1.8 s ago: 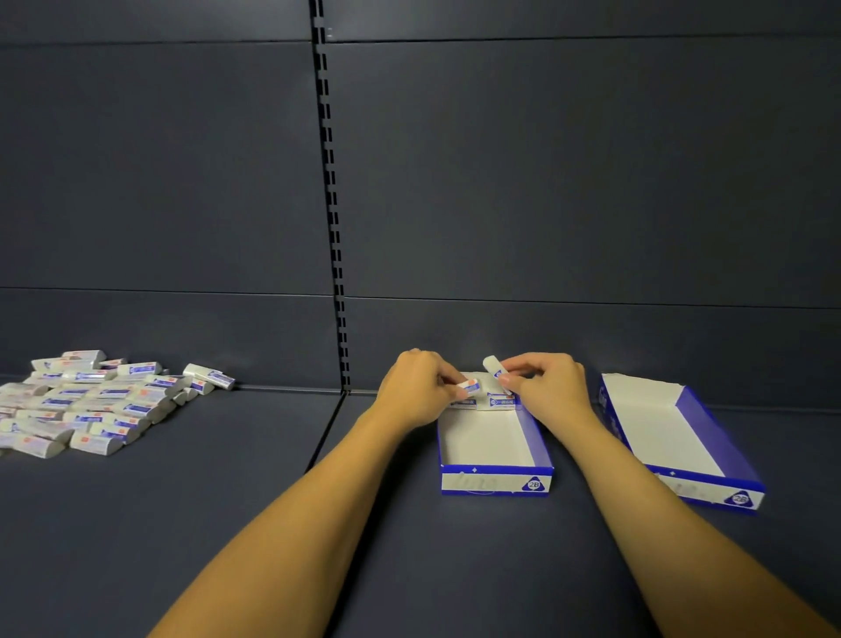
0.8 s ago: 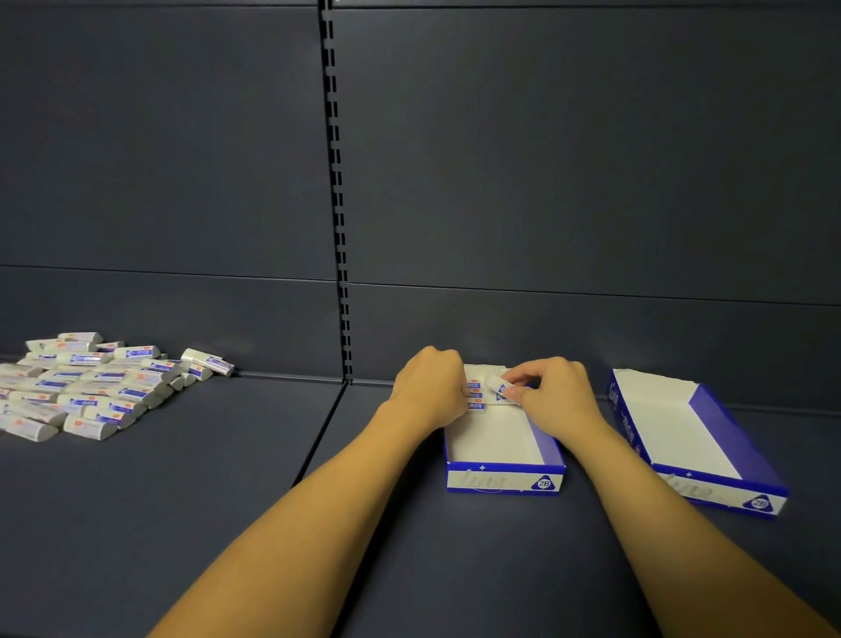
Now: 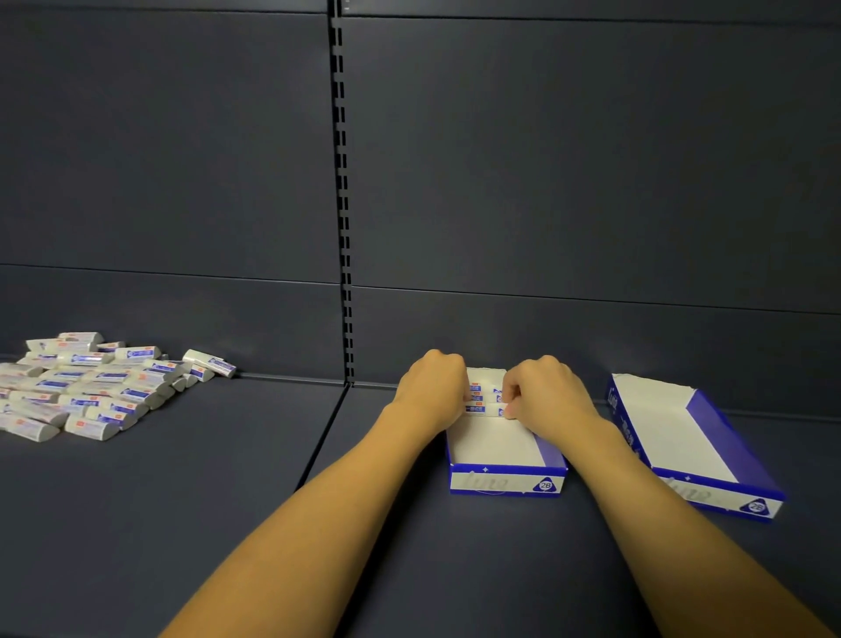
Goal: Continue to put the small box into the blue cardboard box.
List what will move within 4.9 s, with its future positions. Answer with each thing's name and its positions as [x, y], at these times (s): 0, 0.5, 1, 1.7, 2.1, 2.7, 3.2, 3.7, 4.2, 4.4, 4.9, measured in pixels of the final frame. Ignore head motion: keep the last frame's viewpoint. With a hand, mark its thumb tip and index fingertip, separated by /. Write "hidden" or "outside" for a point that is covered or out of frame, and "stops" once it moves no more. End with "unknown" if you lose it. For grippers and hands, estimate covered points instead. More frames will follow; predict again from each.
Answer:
left hand: [465, 395]/[459, 386] [466, 394]/[460, 383] [462, 391]/[459, 390] [450, 385]/[454, 377] [445, 367]/[458, 369] [225, 370]/[227, 376] [11, 402]/[18, 390] outside outside outside/[6, 370] [16, 325]/[45, 315]
right hand: [501, 404]/[506, 393] [499, 403]/[509, 389] [505, 395]/[503, 391] [498, 387]/[503, 379] [515, 366]/[507, 376] [373, 358]/[368, 353] [206, 392]/[206, 387] [139, 388]/[147, 380] [109, 351]/[108, 345] [104, 352]/[103, 343] [83, 351]/[94, 343]

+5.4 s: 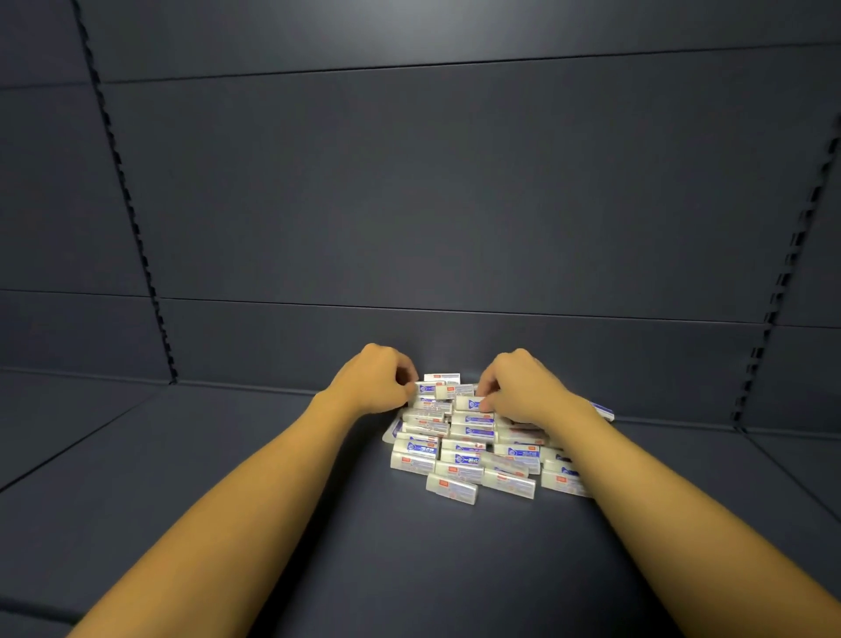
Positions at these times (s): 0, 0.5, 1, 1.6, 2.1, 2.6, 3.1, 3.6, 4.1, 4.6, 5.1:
small white box with blue label: [424, 389] [424, 386] [447, 359] [546, 407] [738, 459] outside outside outside outside outside outside
small white box with blue label: [470, 404] [480, 345] [509, 359] [667, 436] outside outside outside outside outside outside outside
left hand: [412, 386]/[415, 386] [415, 384]/[422, 379] [433, 352]/[441, 353] [523, 400]/[535, 400] [719, 451]/[722, 444] outside outside outside outside outside outside
right hand: [482, 405]/[480, 400] [493, 349]/[487, 344] [519, 364]/[516, 359] [694, 449]/[686, 442] outside outside outside outside outside outside outside

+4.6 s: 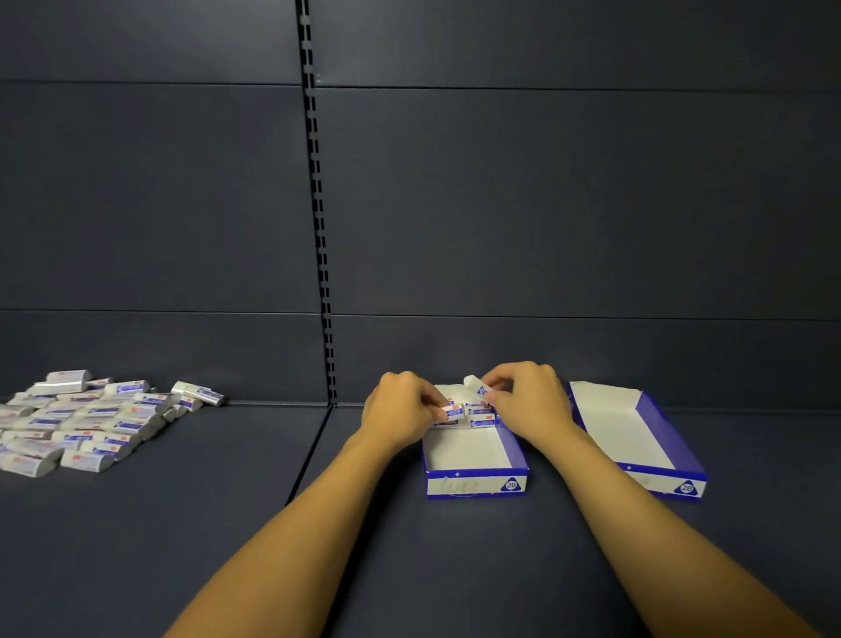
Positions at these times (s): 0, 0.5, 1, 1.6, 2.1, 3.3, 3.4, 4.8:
small white box with blue label: [451, 412] [450, 429] [449, 430] [448, 430] [448, 431] hidden hidden hidden
small white box with blue label: [478, 387] [478, 405] [474, 424] [472, 428] [470, 429] hidden hidden hidden
left hand: [442, 411]/[444, 405] [444, 424]/[442, 418] [438, 422]/[440, 416] [438, 418]/[434, 409] [439, 412]/[436, 407] [263, 440]/[258, 439] [234, 445]/[223, 444] outside
right hand: [485, 390]/[485, 381] [483, 405]/[485, 395] [482, 422]/[478, 411] [477, 422]/[476, 412] [475, 422]/[476, 413] [392, 428]/[395, 426] [377, 433]/[381, 432] [48, 445]/[51, 431]

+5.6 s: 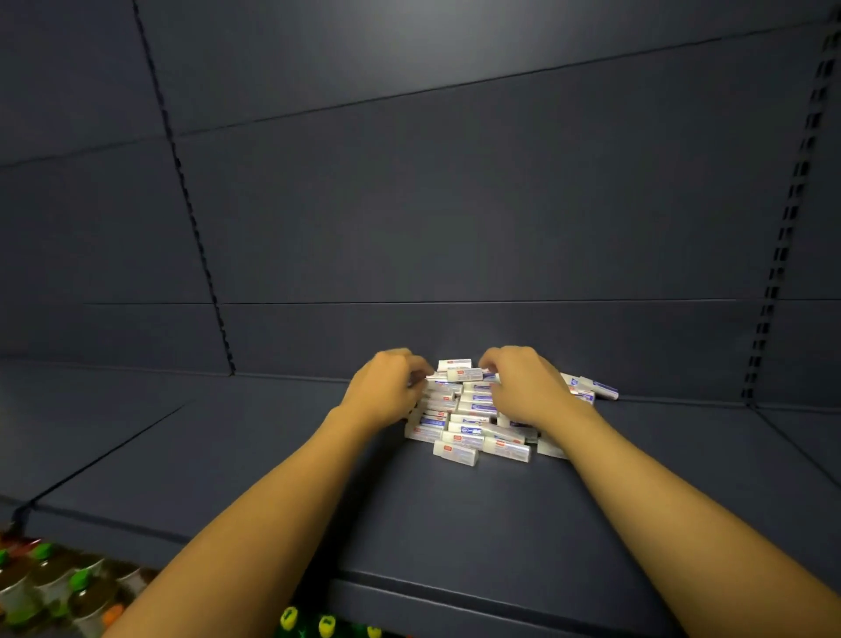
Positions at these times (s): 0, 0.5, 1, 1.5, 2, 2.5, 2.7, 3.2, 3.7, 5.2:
small white box with blue label: hidden hidden hidden hidden hidden [436, 421] [437, 420] [437, 413] [432, 418] [618, 411]
small white box with blue label: hidden hidden hidden hidden [466, 412] [466, 412] [467, 412] [466, 413] [470, 410] [756, 462]
left hand: [421, 378]/[430, 372] [423, 391]/[439, 392] [437, 397]/[446, 393] [429, 396]/[444, 396] [430, 405]/[440, 407] [414, 405]/[436, 408] [419, 406]/[439, 407] [420, 403]/[439, 399] [413, 407]/[434, 404] [601, 405]/[614, 405]
right hand: [504, 389]/[481, 366] [506, 384]/[491, 366] [487, 401]/[482, 403] [482, 412]/[479, 413] [480, 414]/[477, 415] [487, 420]/[477, 423] [482, 421]/[476, 421] [473, 411]/[471, 405] [482, 408]/[475, 401] [780, 468]/[776, 462]

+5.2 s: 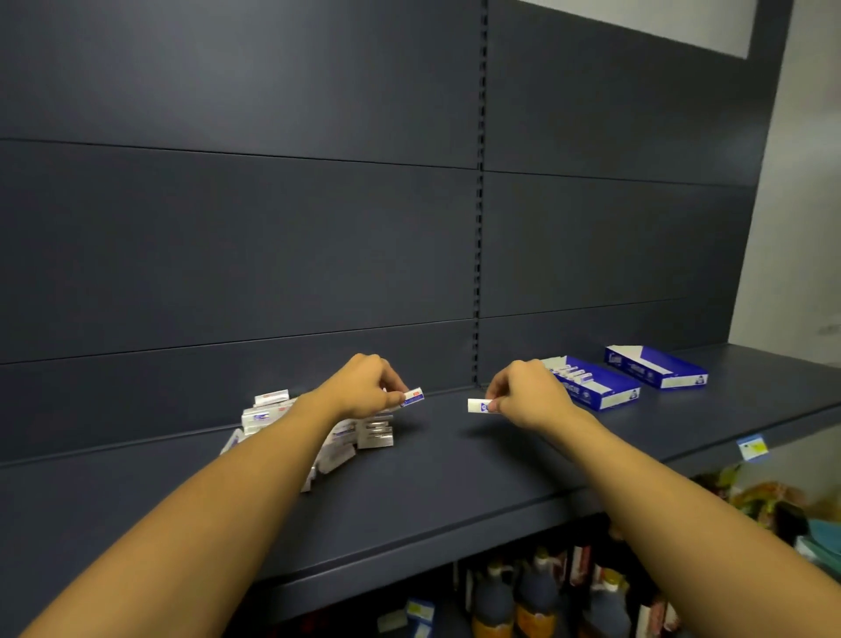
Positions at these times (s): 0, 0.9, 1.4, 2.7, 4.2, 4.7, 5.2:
small white box with blue label: [411, 397] [536, 389] [549, 356] [585, 367] [577, 385] stops
small white box with blue label: [481, 406] [589, 395] [590, 360] [590, 366] [584, 369] [584, 382] [584, 383]
left hand: [401, 395]/[408, 395] [518, 390]/[518, 390] [534, 355]/[535, 357] [568, 368]/[563, 366] [558, 382]/[553, 381] stops
right hand: [490, 406]/[489, 404] [598, 393]/[595, 396] [594, 359]/[591, 358] [591, 362]/[586, 361] [584, 367]/[582, 365] [582, 377]/[578, 376] [581, 379]/[578, 377]

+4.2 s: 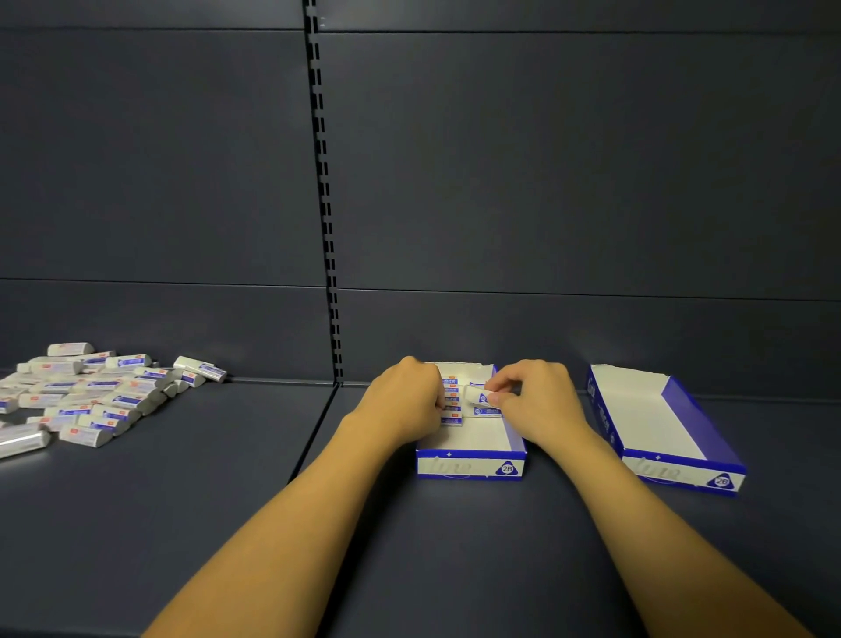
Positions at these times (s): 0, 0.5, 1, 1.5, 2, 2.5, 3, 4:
small white box with blue label: [480, 396] [475, 419] [474, 419] [488, 422] [488, 422] [488, 422] [488, 422] hidden
left hand: [437, 406]/[435, 402] [437, 405]/[435, 403] [439, 405]/[437, 402] [429, 393]/[432, 380] [321, 382]/[315, 364] [123, 432]/[118, 416] outside outside
right hand: [491, 393]/[491, 388] [484, 408]/[483, 404] [481, 410]/[481, 406] [485, 396]/[481, 386] [427, 388]/[422, 369] [305, 402]/[302, 390] [93, 443]/[114, 424] [37, 370]/[40, 367]

